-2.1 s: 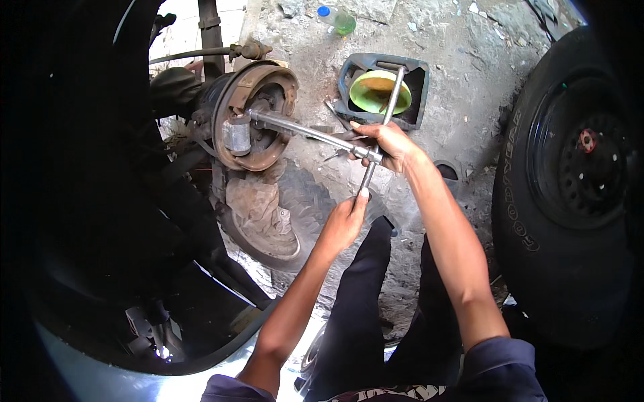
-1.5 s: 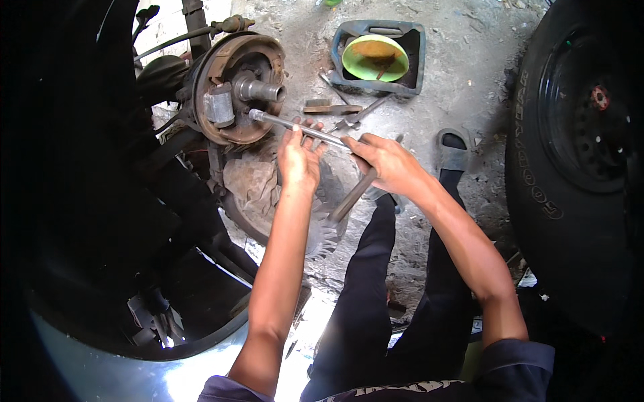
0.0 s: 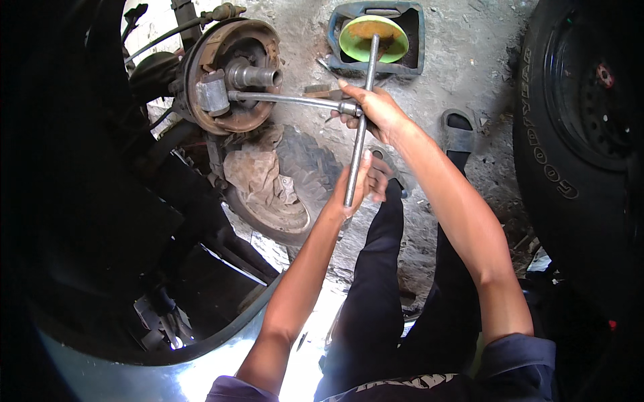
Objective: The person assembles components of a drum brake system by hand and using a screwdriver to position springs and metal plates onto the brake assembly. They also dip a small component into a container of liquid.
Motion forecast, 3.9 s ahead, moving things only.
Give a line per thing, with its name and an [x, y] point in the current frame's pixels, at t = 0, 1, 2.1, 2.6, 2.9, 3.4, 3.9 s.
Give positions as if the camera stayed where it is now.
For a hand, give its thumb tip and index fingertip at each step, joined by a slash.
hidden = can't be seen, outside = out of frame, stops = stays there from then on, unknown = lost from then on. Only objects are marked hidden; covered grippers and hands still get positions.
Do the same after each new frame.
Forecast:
steel T-handle socket wrench: [327, 104] [331, 113] [335, 100] [342, 102] [341, 104] [338, 108] [337, 101]
left hand: [362, 152]/[384, 162] [305, 107]/[329, 96] [347, 148]/[367, 179] [313, 87]/[333, 91] [315, 87]/[333, 91] [308, 90]/[330, 98] [305, 84]/[328, 92]
right hand: [341, 84]/[337, 97] [366, 107]/[345, 138] [365, 87]/[361, 108] [368, 89]/[363, 95] [368, 134]/[371, 92] [370, 90]/[359, 118] [371, 117]/[369, 85]

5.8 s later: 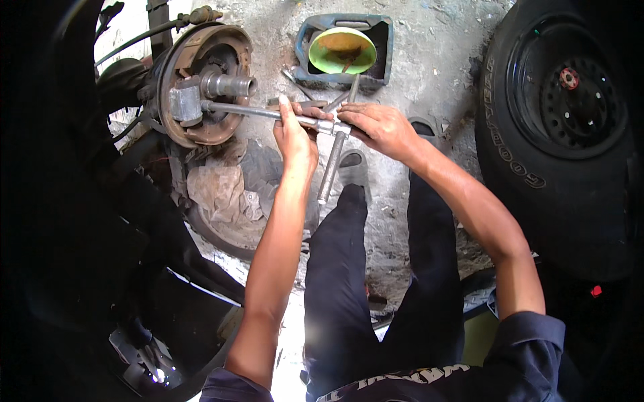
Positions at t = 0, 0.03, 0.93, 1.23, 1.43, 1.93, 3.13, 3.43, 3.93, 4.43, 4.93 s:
steel T-handle socket wrench: [311, 122] [311, 120] [305, 109] [311, 88] [310, 100] [323, 113] [319, 126] [317, 141] [325, 69] [328, 97] [281, 85]
left hand: [277, 96]/[300, 107] [275, 96]/[301, 107] [265, 91]/[298, 104] [269, 78]/[303, 78] [285, 74]/[307, 81] [274, 66]/[293, 77] [260, 64]/[281, 86] [256, 72]/[278, 91] [252, 70]/[274, 92] [269, 58]/[283, 82] [303, 67]/[305, 94]
right hand: [351, 131]/[343, 113] [350, 131]/[343, 113] [345, 92]/[346, 74] [343, 116]/[342, 109] [326, 170]/[325, 168] [325, 116]/[297, 98] [317, 216]/[311, 207] [276, 178]/[303, 231] [354, 98]/[345, 94] [322, 182]/[322, 169] [356, 104]/[344, 103]

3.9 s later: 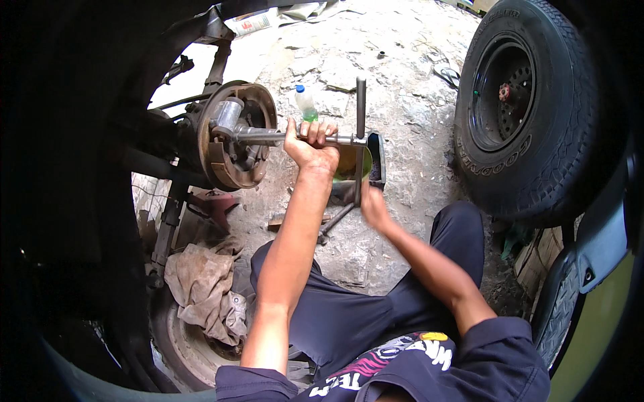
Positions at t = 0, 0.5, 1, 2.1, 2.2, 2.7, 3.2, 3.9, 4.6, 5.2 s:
steel T-handle socket wrench: [339, 140] [345, 140] [305, 142] [321, 146] [319, 149] [323, 141] [319, 150] [324, 151] [326, 152] [320, 152]
left hand: [287, 118]/[301, 136] [299, 119]/[308, 134] [324, 129]/[323, 153] [290, 124]/[298, 133] [288, 125]/[297, 136] [285, 122]/[309, 129] [286, 142]/[308, 134] [310, 206]/[357, 218] [322, 205]/[363, 196] [364, 154]/[369, 172]
right hand: [361, 182]/[352, 189] [339, 237]/[337, 229] [367, 155]/[356, 164] [354, 155]/[341, 140] [351, 162]/[339, 146] [343, 151]/[338, 137] [338, 161]/[338, 151] [346, 177]/[342, 146] [334, 162]/[357, 156] [339, 164]/[353, 164]

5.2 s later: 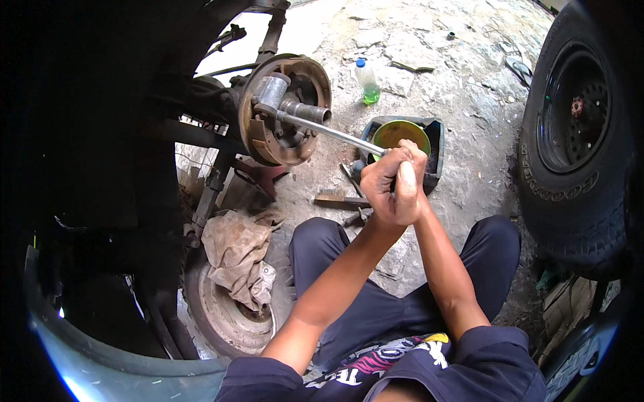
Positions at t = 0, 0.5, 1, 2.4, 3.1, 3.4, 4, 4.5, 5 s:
steel T-handle socket wrench: [360, 144] [359, 149] [366, 141] [364, 168] [372, 132] [371, 131] [375, 133] [373, 133] [374, 138]
left hand: [402, 162]/[408, 180] [385, 171]/[388, 186] [406, 159]/[407, 177] [292, 128]/[312, 130] [285, 118]/[306, 108] [287, 119]/[316, 109] [400, 164]/[398, 195] [399, 168]/[399, 201] [396, 188]/[407, 203]
right hand: [383, 156]/[399, 157] [378, 161]/[395, 162] [383, 149]/[392, 149] [400, 191]/[385, 173] [403, 130]/[381, 129] [402, 132]/[398, 128] [399, 106]/[402, 92] [403, 66]/[411, 65] [406, 69]/[419, 83]

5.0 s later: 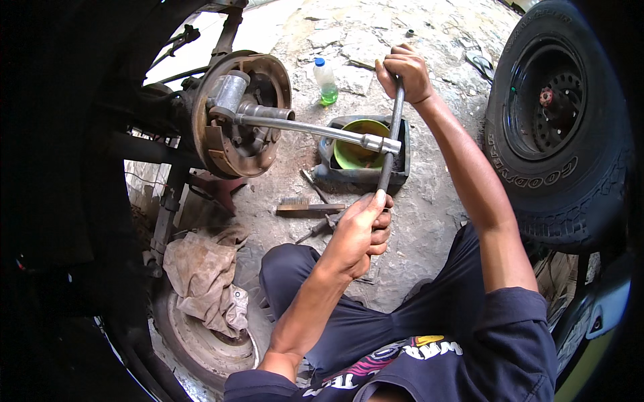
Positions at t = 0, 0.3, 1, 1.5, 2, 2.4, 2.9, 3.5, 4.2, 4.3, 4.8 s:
steel T-handle socket wrench: [350, 137] [348, 139] [343, 164] [330, 142] [336, 128] [351, 134] [356, 132] [353, 136] [349, 134] [347, 135] [359, 157]
left hand: [379, 189]/[392, 205] [372, 185]/[392, 199] [301, 143]/[329, 142] [273, 129]/[297, 111] [315, 130]/[353, 130] [380, 161]/[387, 193] [378, 164]/[387, 192] [377, 169]/[388, 198] [372, 167]/[386, 191] [376, 168]/[390, 193] [318, 141]/[341, 144]
right hand: [381, 63]/[395, 77] [377, 72]/[394, 85] [378, 187]/[364, 169] [375, 168]/[348, 149] [373, 150]/[347, 133] [386, 84]/[388, 81] [380, 51]/[397, 53] [379, 49]/[395, 63] [381, 100]/[360, 118] [367, 110]/[354, 125] [379, 172]/[373, 160]

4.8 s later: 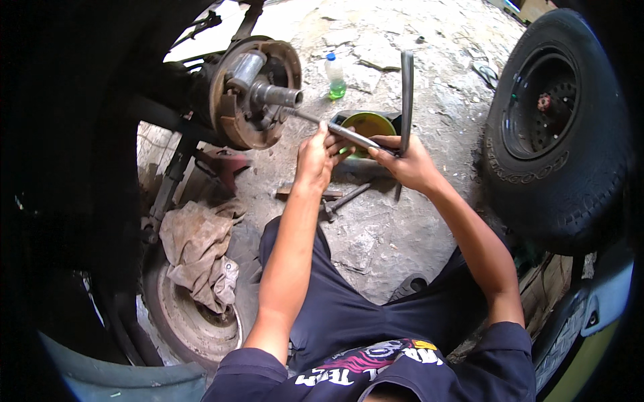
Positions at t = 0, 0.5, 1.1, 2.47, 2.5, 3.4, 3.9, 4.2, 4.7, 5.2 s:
steel T-handle socket wrench: [357, 139] [333, 125] [326, 107] [351, 111] [352, 110] [347, 116] [349, 125] [345, 134] [338, 148] [331, 159]
left hand: [320, 121]/[341, 127] [298, 111]/[313, 107] [293, 112]/[305, 102] [253, 215]/[315, 234] [253, 214]/[315, 234] [348, 183]/[371, 184] [365, 171]/[363, 203] [362, 183]/[352, 219] [354, 198]/[338, 235] [352, 207]/[346, 262]
right hand: [374, 152]/[370, 142] [365, 154]/[353, 126] [365, 130]/[348, 108] [360, 120]/[390, 108] [358, 120]/[390, 109] [377, 77]/[389, 80] [382, 84]/[389, 95] [389, 96]/[394, 112] [388, 97]/[383, 119] [385, 108]/[381, 129]

